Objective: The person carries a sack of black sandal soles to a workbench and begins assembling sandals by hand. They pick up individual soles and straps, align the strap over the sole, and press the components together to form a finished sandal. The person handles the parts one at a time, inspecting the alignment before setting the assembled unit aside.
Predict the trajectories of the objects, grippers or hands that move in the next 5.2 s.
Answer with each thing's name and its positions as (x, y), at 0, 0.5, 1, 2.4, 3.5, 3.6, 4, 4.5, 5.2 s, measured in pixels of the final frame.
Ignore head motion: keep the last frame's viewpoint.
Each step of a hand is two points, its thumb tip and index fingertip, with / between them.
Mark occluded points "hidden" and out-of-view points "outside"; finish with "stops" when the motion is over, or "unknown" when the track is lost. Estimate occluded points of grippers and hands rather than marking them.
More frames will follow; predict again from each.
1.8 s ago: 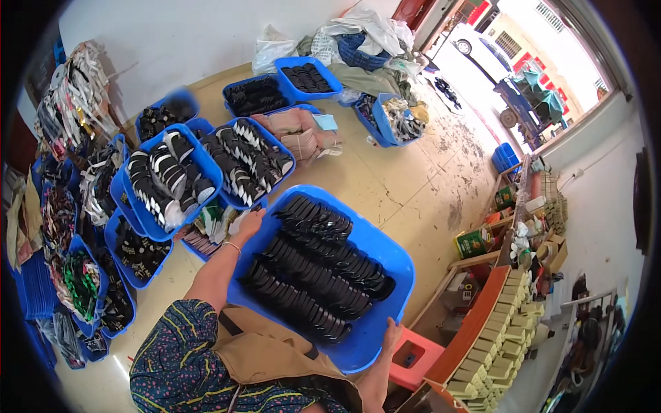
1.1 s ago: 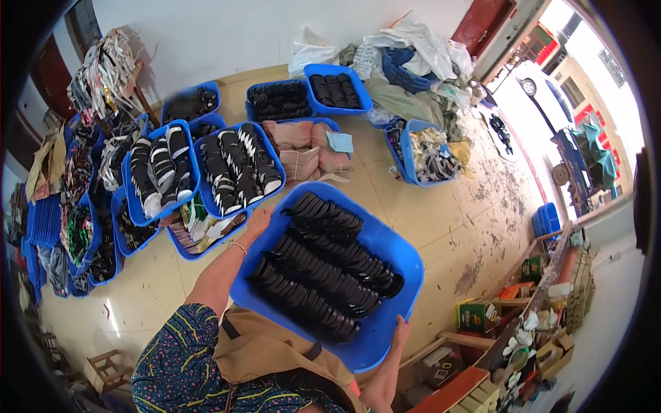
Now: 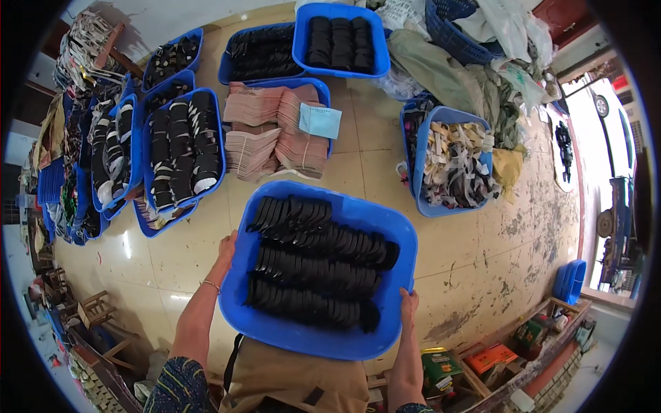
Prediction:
blue plastic tub of stacked black soles: (318, 268) (339, 235) (342, 225) (349, 224) stops
left hand: (235, 230)/(240, 240) (270, 226)/(275, 232) (279, 229)/(274, 227) (373, 285)/(370, 281) (519, 212)/(519, 211) (543, 208)/(542, 209) (569, 210)/(567, 210) (564, 188)/(563, 190) (583, 195)/(582, 196)
right hand: (402, 289)/(402, 289) (407, 249)/(407, 250) (395, 241)/(400, 239) (430, 344)/(426, 344) (517, 326)/(515, 327) (520, 317)/(517, 318) (551, 288)/(548, 291) (585, 254)/(583, 256) (588, 250)/(588, 251)

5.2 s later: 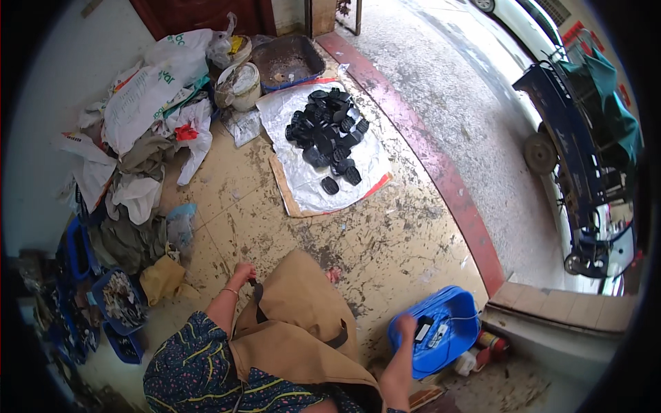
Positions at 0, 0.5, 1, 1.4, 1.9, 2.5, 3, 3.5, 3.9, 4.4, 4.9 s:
white woven sack with a pile of black soles: (324, 142) (324, 142) (324, 142) (324, 142) (324, 142) (330, 158) (333, 190) (332, 186) (331, 183) (339, 168) (249, 123)
left hand: (250, 264)/(252, 264) (299, 228)/(302, 230) (365, 176)/(366, 179) (377, 179)/(380, 183) (371, 183)/(376, 189) (342, 213)/(341, 215) (332, 258)/(329, 261) (330, 263)/(329, 264) (330, 224)/(331, 229) (319, 232)/(321, 227) (267, 249)/(274, 241)
right hand: (396, 315)/(395, 318) (426, 200)/(423, 199) (408, 159)/(407, 161) (385, 155)/(385, 155) (378, 160)/(380, 162) (369, 191)/(371, 194) (374, 166)/(375, 162) (355, 134)/(360, 135) (357, 136)/(360, 137) (349, 81)/(351, 81) (303, 32)/(302, 27)

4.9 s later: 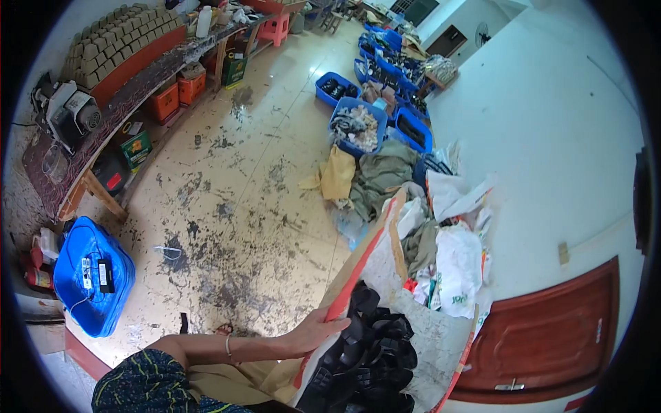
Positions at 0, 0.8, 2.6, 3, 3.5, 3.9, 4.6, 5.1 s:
white woven sack with a pile of black soles: (380, 346) (379, 172) (356, 39) (354, 34) (358, 30) (363, 26) (370, 24) (374, 23)
left hand: (348, 323)/(344, 329) (355, 110)/(353, 117) (343, 13)/(340, 14) (344, 9)/(342, 10) (349, 8)/(348, 10) (354, 8)/(352, 9) (362, 9)/(360, 9) (367, 10)/(365, 10)
right hand: (425, 412)/(428, 412) (420, 185)/(419, 195) (382, 34)/(384, 40) (378, 30)/(379, 34) (378, 25)/(378, 28) (380, 25)/(382, 28) (383, 20)/(383, 23) (386, 23)/(386, 25)

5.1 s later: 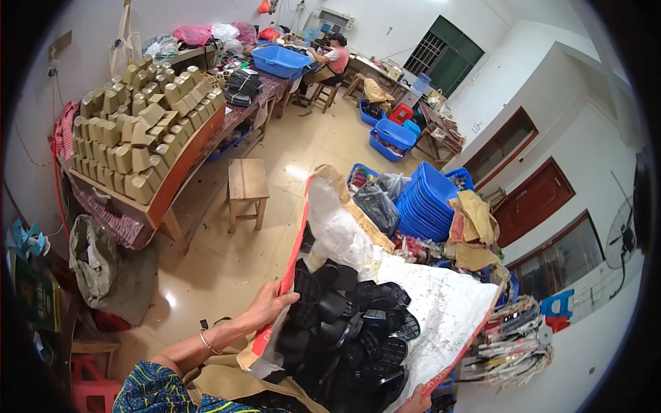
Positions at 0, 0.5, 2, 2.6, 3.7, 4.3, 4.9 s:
white woven sack with a pile of black soles: (359, 318) (381, 182) (386, 99) (389, 90) (398, 73) (404, 71) (419, 82)
left hand: (298, 294)/(288, 298) (342, 164)/(335, 164) (370, 88)/(368, 89) (378, 78)/(377, 79) (389, 66)/(389, 66) (397, 64)/(397, 65) (413, 74)/(413, 74)
right hand: (419, 384)/(416, 388) (434, 251)/(430, 260) (409, 114)/(412, 118) (410, 105)/(412, 109) (410, 80)/(408, 81) (414, 80)/(412, 80) (426, 90)/(426, 93)

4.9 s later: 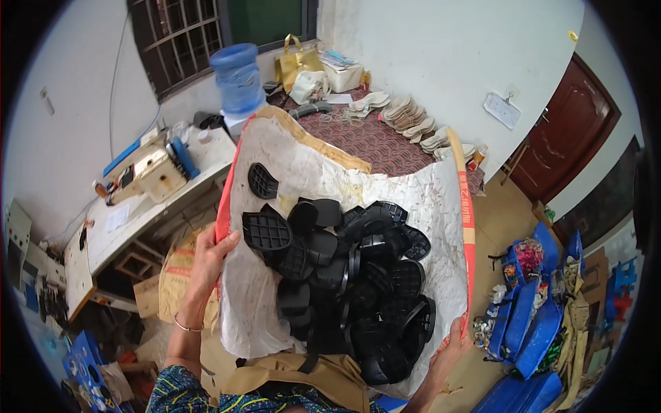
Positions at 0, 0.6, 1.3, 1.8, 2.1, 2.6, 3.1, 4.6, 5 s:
white woven sack with a pile of black soles: (343, 263) (377, 206) (386, 147) (396, 93) (390, 109) (382, 125) (383, 121) stops
left hand: (237, 237)/(237, 231) (299, 150)/(295, 157) (334, 81)/(330, 87) (346, 25)/(344, 25) (359, 44)/(357, 47) (336, 72)/(330, 71) (349, 102)/(349, 92) (314, 223)/(305, 214) (298, 219)/(285, 212)
right hand: (457, 321)/(456, 317) (490, 247)/(484, 251) (470, 169)/(464, 175) (475, 114)/(484, 120) (448, 122)/(450, 123) (445, 143)/(444, 146) (425, 159)/(435, 155) (336, 158)/(334, 147) (336, 161)/(335, 150)

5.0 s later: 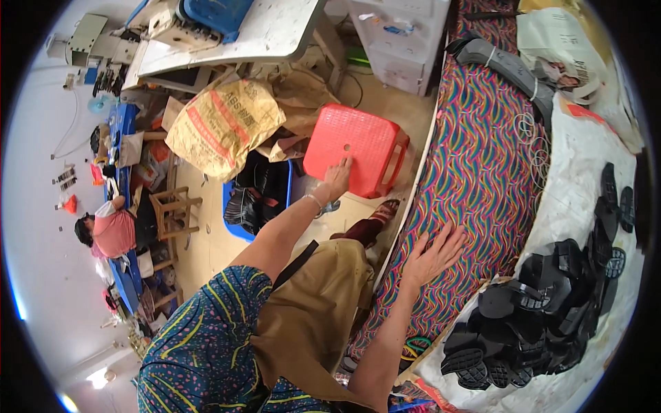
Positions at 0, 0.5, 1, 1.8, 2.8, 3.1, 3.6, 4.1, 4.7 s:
red plastic stool: (354, 151) (347, 155) (347, 174) hidden hidden hidden hidden hidden hidden
left hand: (345, 183)/(348, 158) (345, 187)/(348, 153) (317, 207)/(327, 186) (462, 141)/(484, 143) (477, 130)/(493, 131) (487, 141)/(500, 143) (487, 149)/(504, 144) (483, 148)/(502, 145) (480, 130)/(496, 127)
right hand: (429, 233)/(452, 223) (429, 232)/(452, 221) (422, 233)/(447, 222) (413, 229)/(437, 216) (425, 219)/(451, 220) (437, 226)/(457, 231) (447, 236)/(467, 251) (437, 237)/(456, 252) (399, 308)/(403, 308)

